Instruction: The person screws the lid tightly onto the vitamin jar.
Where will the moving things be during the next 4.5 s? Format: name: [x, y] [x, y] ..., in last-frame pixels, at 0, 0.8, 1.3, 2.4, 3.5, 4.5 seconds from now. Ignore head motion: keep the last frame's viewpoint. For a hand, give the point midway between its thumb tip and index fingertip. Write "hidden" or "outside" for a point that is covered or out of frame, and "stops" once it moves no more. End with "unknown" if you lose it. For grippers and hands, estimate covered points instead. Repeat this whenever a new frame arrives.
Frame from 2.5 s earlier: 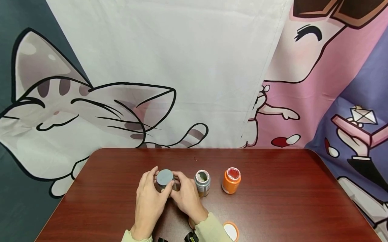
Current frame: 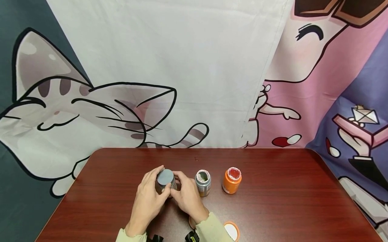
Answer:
left hand: [165, 176] [164, 176] [164, 176] [188, 194] [204, 221] [201, 222]
right hand: [168, 181] [169, 181] [173, 180] [203, 171] [202, 179] [201, 180]

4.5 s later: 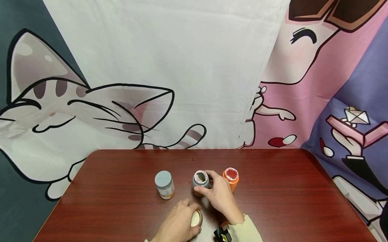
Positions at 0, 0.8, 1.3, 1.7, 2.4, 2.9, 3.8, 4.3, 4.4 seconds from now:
gray round jar lid: [196, 218] [187, 204] [186, 190] [188, 185] [195, 177] [199, 175] stops
left hand: [199, 222] [193, 203] [190, 191] [192, 187] [197, 181] [202, 178] stops

